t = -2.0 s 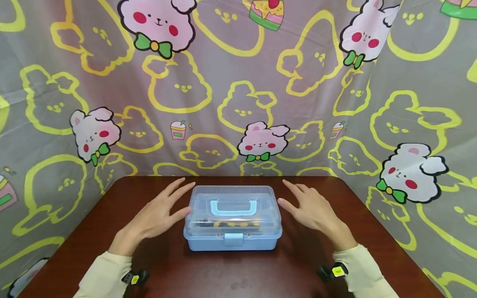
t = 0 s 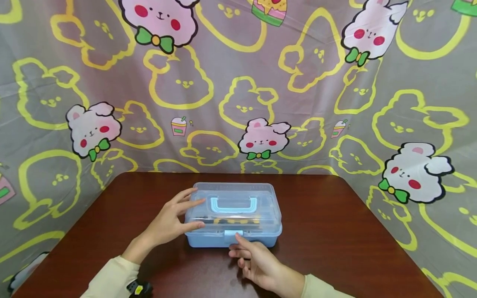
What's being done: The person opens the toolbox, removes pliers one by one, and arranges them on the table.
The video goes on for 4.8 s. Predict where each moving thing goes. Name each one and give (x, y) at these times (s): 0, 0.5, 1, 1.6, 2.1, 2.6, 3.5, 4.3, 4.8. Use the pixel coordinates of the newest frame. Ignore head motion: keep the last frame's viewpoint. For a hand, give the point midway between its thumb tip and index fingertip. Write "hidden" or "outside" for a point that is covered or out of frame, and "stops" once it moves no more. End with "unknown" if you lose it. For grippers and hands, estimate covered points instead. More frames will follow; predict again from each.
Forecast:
left hand: (204, 212) (205, 213) (205, 212) (205, 212) (205, 212) (206, 212) (189, 211) (193, 225) (192, 226)
right hand: (232, 242) (233, 240) (236, 239) (234, 241) (234, 243) (237, 246) (253, 247) (276, 222) (274, 223)

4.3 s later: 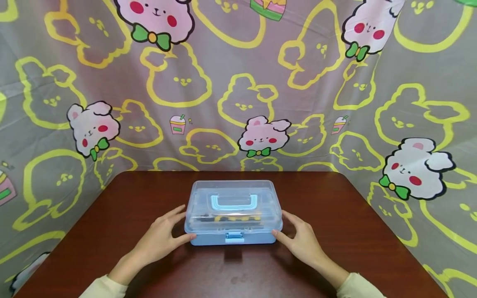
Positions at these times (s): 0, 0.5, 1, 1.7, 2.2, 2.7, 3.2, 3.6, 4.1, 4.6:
left hand: (192, 224) (192, 225) (191, 220) (189, 206) (190, 200) (190, 197) (190, 191) (190, 186) (190, 181) (189, 178)
right hand: (276, 221) (274, 222) (274, 219) (277, 209) (276, 198) (277, 194) (277, 189) (277, 185) (276, 180) (275, 178)

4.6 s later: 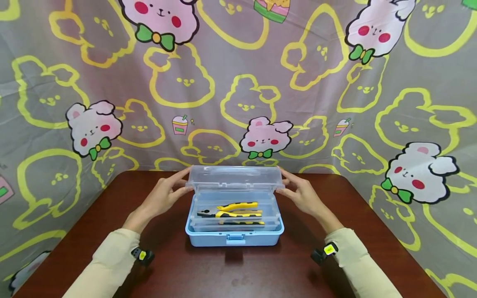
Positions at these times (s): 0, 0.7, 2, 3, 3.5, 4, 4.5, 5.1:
left hand: (191, 178) (194, 168) (196, 157) (196, 158) (198, 161) (199, 163) (199, 166) (200, 170)
right hand: (277, 179) (275, 169) (271, 159) (270, 160) (269, 161) (269, 166) (269, 171) (267, 174)

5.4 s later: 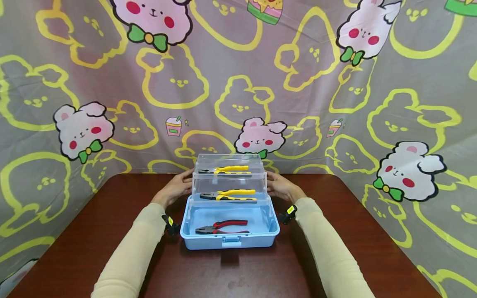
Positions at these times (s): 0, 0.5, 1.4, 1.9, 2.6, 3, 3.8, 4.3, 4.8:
left hand: (195, 175) (196, 177) (183, 181) (186, 192) (197, 215) stops
right hand: (261, 176) (261, 178) (271, 173) (269, 169) (247, 167) (234, 171) stops

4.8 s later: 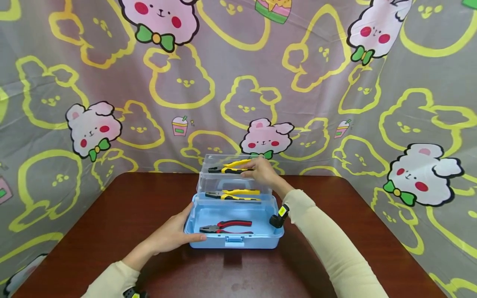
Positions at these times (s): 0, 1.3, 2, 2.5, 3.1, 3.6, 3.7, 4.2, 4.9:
yellow and black pliers: (232, 168) (261, 164) (291, 162) (312, 169) (320, 182) (320, 187) stops
right hand: (240, 173) (268, 170) (298, 169) (318, 176) (324, 187) (325, 192) (325, 192) (324, 199) (325, 196)

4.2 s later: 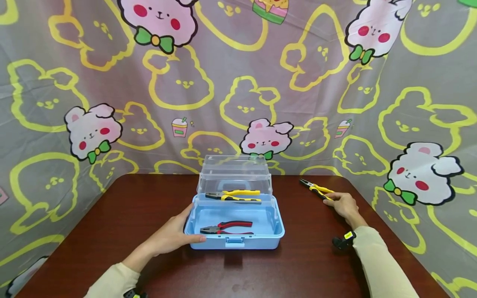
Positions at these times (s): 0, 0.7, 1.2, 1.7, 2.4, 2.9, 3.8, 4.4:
right hand: (325, 199) (326, 197) (325, 192) (310, 186) (278, 185) (259, 188) (247, 193) (247, 196)

